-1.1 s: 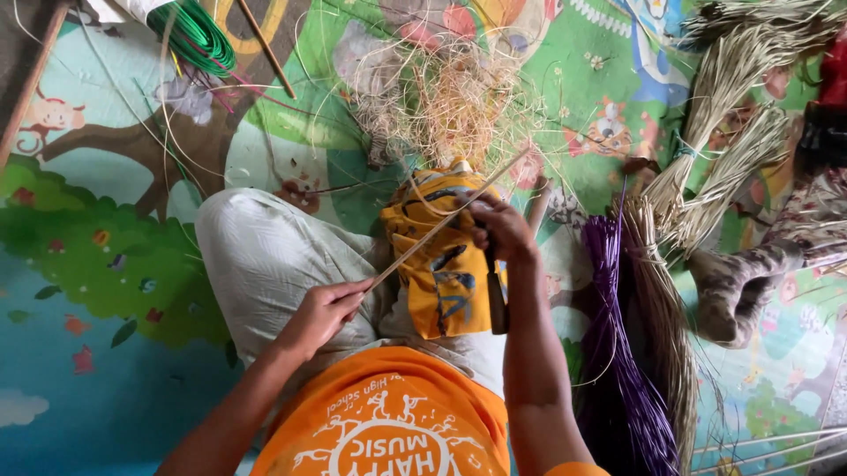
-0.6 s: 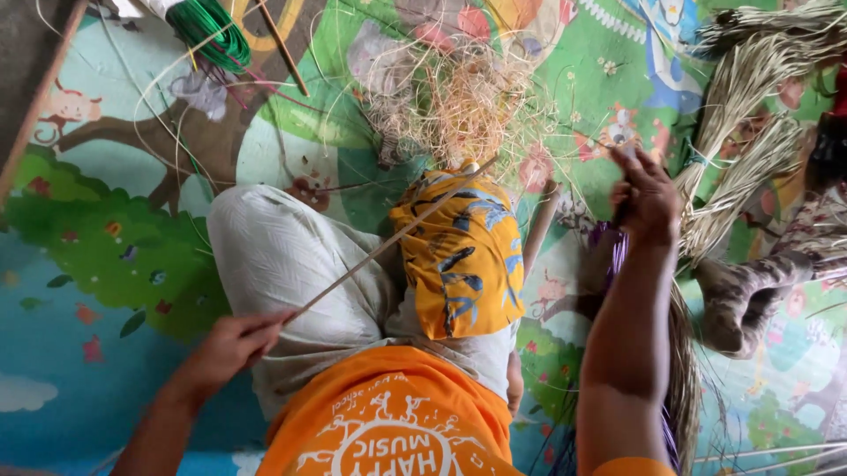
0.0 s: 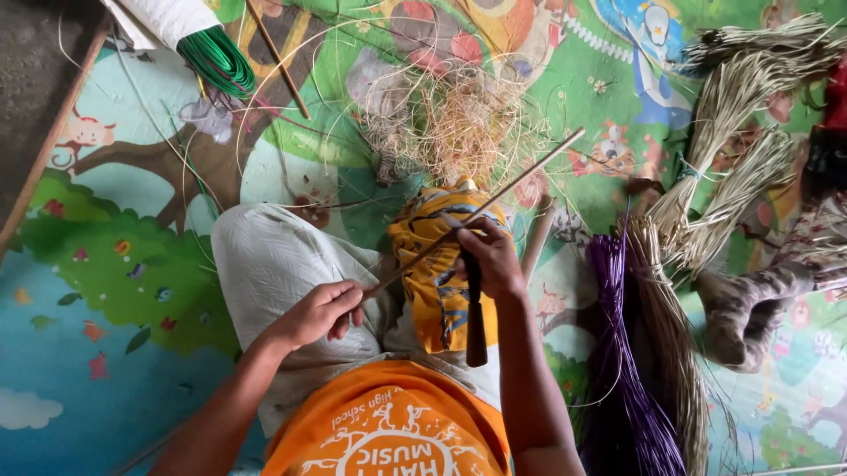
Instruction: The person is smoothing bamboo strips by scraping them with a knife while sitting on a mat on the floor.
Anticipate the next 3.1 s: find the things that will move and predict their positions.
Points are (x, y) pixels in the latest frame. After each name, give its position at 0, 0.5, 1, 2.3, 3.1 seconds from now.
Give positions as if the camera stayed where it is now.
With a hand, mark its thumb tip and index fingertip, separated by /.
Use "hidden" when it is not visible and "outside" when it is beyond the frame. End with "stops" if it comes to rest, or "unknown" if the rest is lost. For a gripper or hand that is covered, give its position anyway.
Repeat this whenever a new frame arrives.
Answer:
long thin bamboo strip: (371, 291) (463, 259) (433, 217) (420, 199) (442, 182)
dark-handled knife: (474, 301) (588, 228) (474, 301) (478, 280) (479, 285)
left hand: (358, 291)/(368, 306) (306, 342)/(320, 351) (384, 260)/(383, 255) (373, 250)/(372, 244) (374, 251)/(374, 244)
right hand: (463, 232)/(464, 226) (623, 172)/(614, 167) (484, 227)/(474, 241) (488, 218)/(482, 221) (491, 220)/(483, 223)

